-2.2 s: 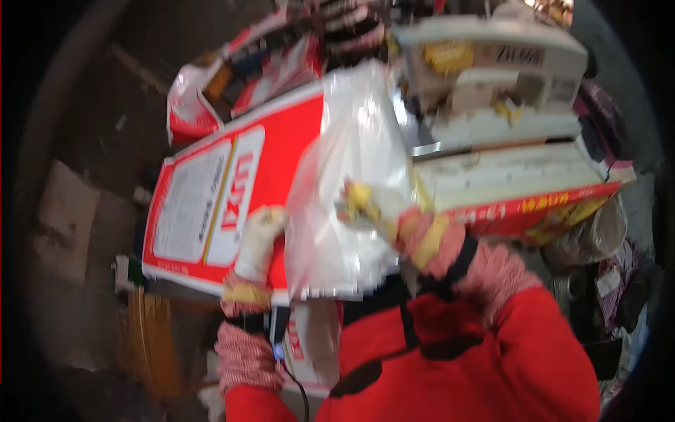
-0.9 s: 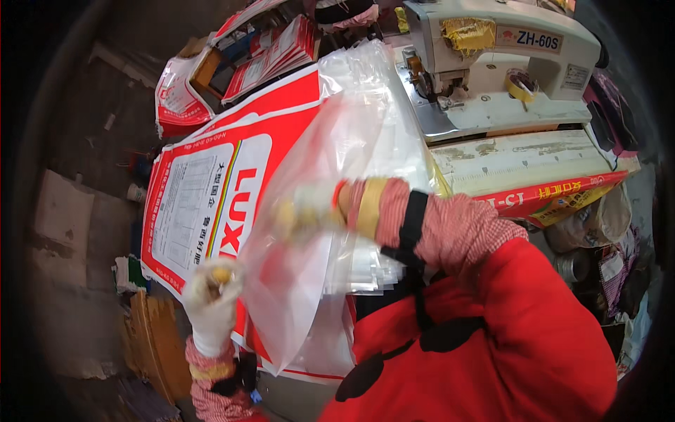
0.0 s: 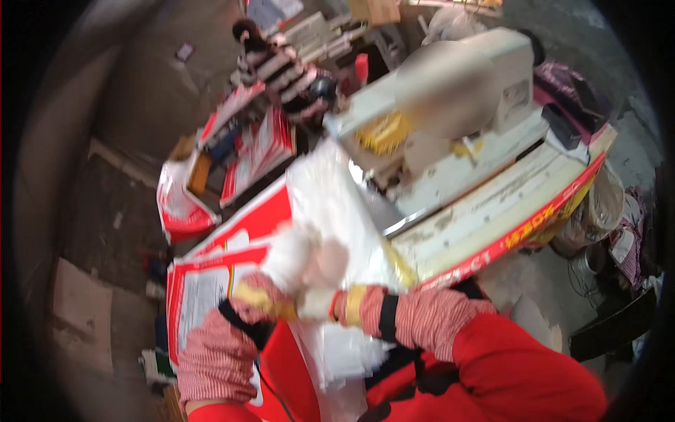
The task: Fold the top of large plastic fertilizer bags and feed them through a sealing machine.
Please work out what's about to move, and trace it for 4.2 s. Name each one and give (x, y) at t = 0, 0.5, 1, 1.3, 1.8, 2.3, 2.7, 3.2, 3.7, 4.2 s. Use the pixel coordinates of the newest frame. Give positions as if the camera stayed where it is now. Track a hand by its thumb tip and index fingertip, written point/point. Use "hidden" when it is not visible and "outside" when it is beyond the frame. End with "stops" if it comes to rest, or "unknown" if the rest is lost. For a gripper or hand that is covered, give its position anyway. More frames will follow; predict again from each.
red and white LUXI fertilizer bag with clear liner: (264, 332) (264, 330) (299, 325) (328, 331) (330, 333) (338, 322) (374, 309) (364, 304) (353, 287) (378, 299)
left hand: (314, 247)/(311, 245) (288, 222)/(285, 216) (252, 119)/(246, 119) (261, 133)/(256, 132) (285, 143)/(279, 139) (301, 138)/(298, 137) (357, 171)/(356, 169) (362, 182)/(362, 180) (334, 147)/(335, 137) (428, 228)/(425, 218)
right hand: (293, 313)/(293, 309) (278, 313)/(288, 306) (379, 342)/(374, 341) (417, 274)/(425, 247) (384, 288)/(382, 278) (348, 298)/(349, 287) (447, 302)/(444, 293) (455, 302)/(454, 296) (403, 243)/(407, 245) (411, 217)/(413, 215)

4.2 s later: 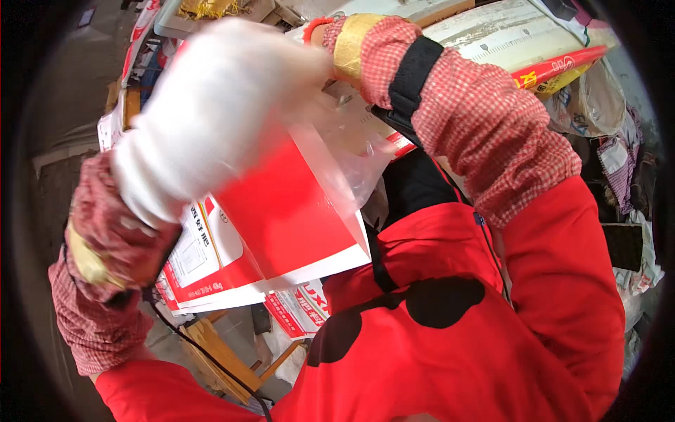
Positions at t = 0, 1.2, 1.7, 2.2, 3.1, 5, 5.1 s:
red and white LUXI fertilizer bag with clear liner: (274, 211) (205, 90) (171, 128) (164, 147) (209, 151) (195, 158) (196, 157)
left hand: (306, 103)/(299, 89) (249, 231)/(242, 230) (214, 281)/(233, 251) (316, 288)/(312, 280) (366, 253)/(360, 239) (266, 141)/(272, 123) (267, 138)/(276, 119)
right hand: (311, 87)/(317, 82) (315, 104)/(317, 95) (289, 136)/(292, 127) (269, 153)/(275, 135) (275, 132)/(283, 125) (319, 88)/(331, 84) (318, 95)/(330, 99)

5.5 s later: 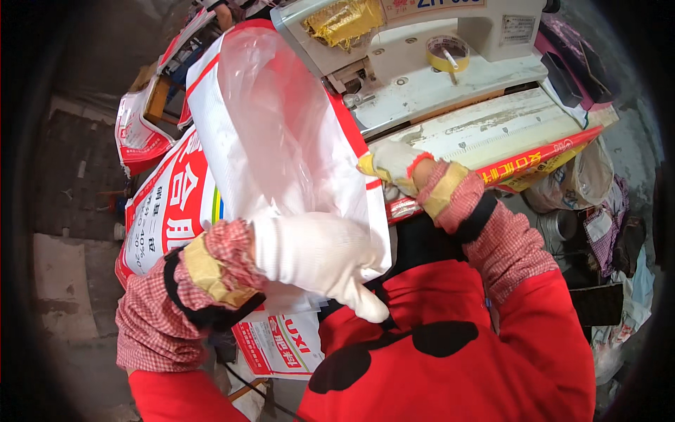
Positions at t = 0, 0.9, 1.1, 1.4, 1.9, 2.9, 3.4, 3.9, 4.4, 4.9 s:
red and white LUXI fertilizer bag with clear liner: (248, 164) (185, 95) (169, 108) (158, 218) (204, 285) (253, 275) (258, 292) (259, 316) (285, 356) (295, 325)
left hand: (377, 299)/(352, 273) (259, 202)/(265, 199) (160, 235)/(163, 227) (107, 276)/(95, 271) (193, 335)/(207, 320) (229, 355)/(241, 341) (294, 375)/(305, 365) (314, 377)/(321, 372) (351, 389)/(356, 387) (333, 377)/(336, 378)
right hand: (358, 170)/(367, 168) (319, 160)/(307, 121) (284, 152)/(279, 129) (179, 285)/(194, 289) (349, 208)/(330, 197) (359, 236)/(348, 222) (362, 205)/(339, 196) (318, 222)/(329, 229) (301, 270)/(308, 276) (314, 262)/(311, 268)

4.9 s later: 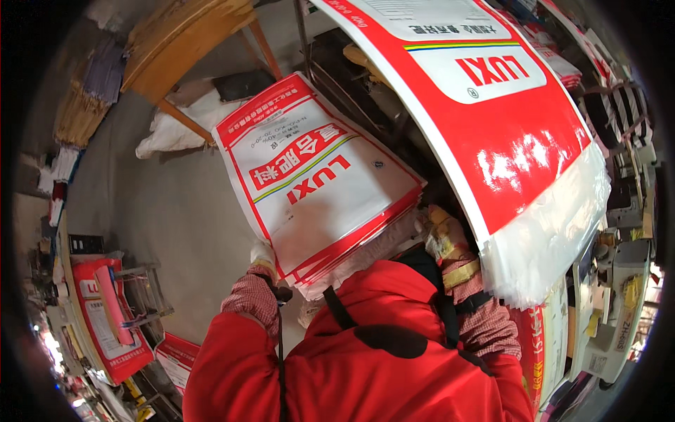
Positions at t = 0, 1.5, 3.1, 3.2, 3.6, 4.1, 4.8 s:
red and white LUXI fertilizer bag with clear liner: (314, 177) (440, 269) hidden hidden hidden hidden hidden
red and white LUXI fertilizer bag with clear liner: (496, 95) (506, 118) (485, 124) (489, 126) (432, 134) (441, 125) (483, 197)
left hand: (264, 243)/(262, 245) (541, 163)/(536, 160) (513, 245)/(517, 243) (544, 227)/(548, 226) (566, 199)/(566, 193) (614, 146)/(612, 141) (647, 180)/(645, 169)
right hand: (439, 211)/(428, 207) (544, 232)/(538, 234) (581, 187)/(576, 166) (582, 189)/(573, 162) (524, 176)/(528, 152) (494, 162)/(491, 139) (556, 295)/(568, 289)

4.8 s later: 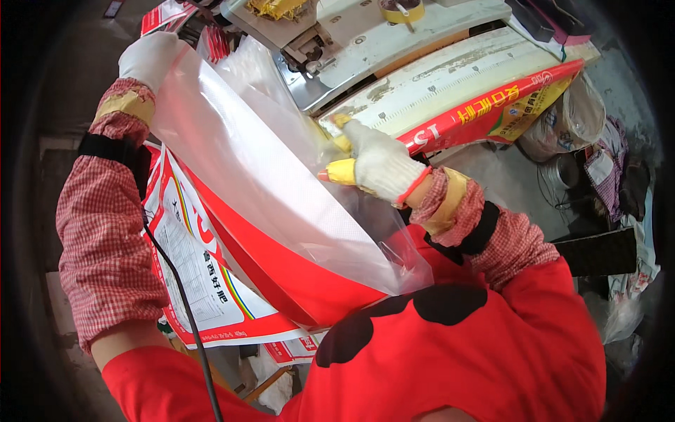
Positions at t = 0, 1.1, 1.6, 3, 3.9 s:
red and white LUXI fertilizer bag with clear liner: (269, 237) (318, 196) (300, 199) (259, 130) (227, 150)
left hand: (170, 50)/(169, 47) (282, 59)/(287, 57) (285, 87)/(285, 88) (246, 268)/(222, 250) (192, 190)/(183, 162)
right hand: (338, 151)/(339, 116) (415, 183)/(402, 174) (425, 216)/(408, 193) (320, 105)/(324, 106) (300, 128)/(302, 136)

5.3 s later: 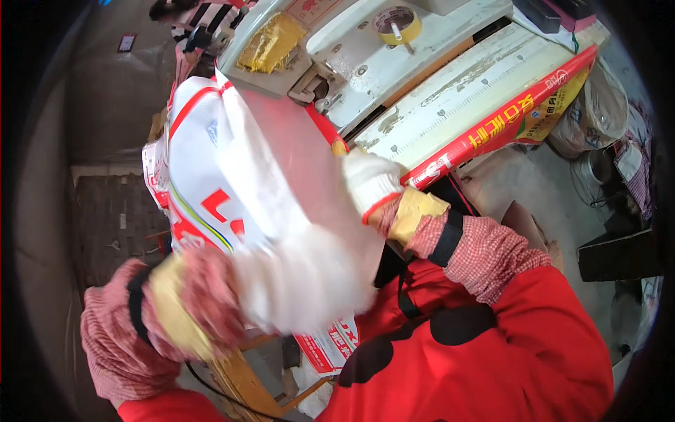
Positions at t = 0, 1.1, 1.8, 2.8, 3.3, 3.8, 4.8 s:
red and white LUXI fertilizer bag with clear liner: (253, 179) (179, 182) (240, 292) (271, 295) (325, 334) (349, 324) (320, 351)
left hand: (240, 307)/(236, 303) (118, 294)/(102, 285) (246, 338)/(252, 333) (330, 374)/(339, 363) (406, 366)/(415, 366) (390, 366)/(396, 367) (275, 265)/(276, 262)
right hand: (352, 168)/(353, 169) (262, 202)/(265, 197) (268, 214)/(253, 181) (280, 234)/(281, 225) (337, 261)/(346, 262) (344, 260)/(340, 261) (274, 242)/(278, 239)

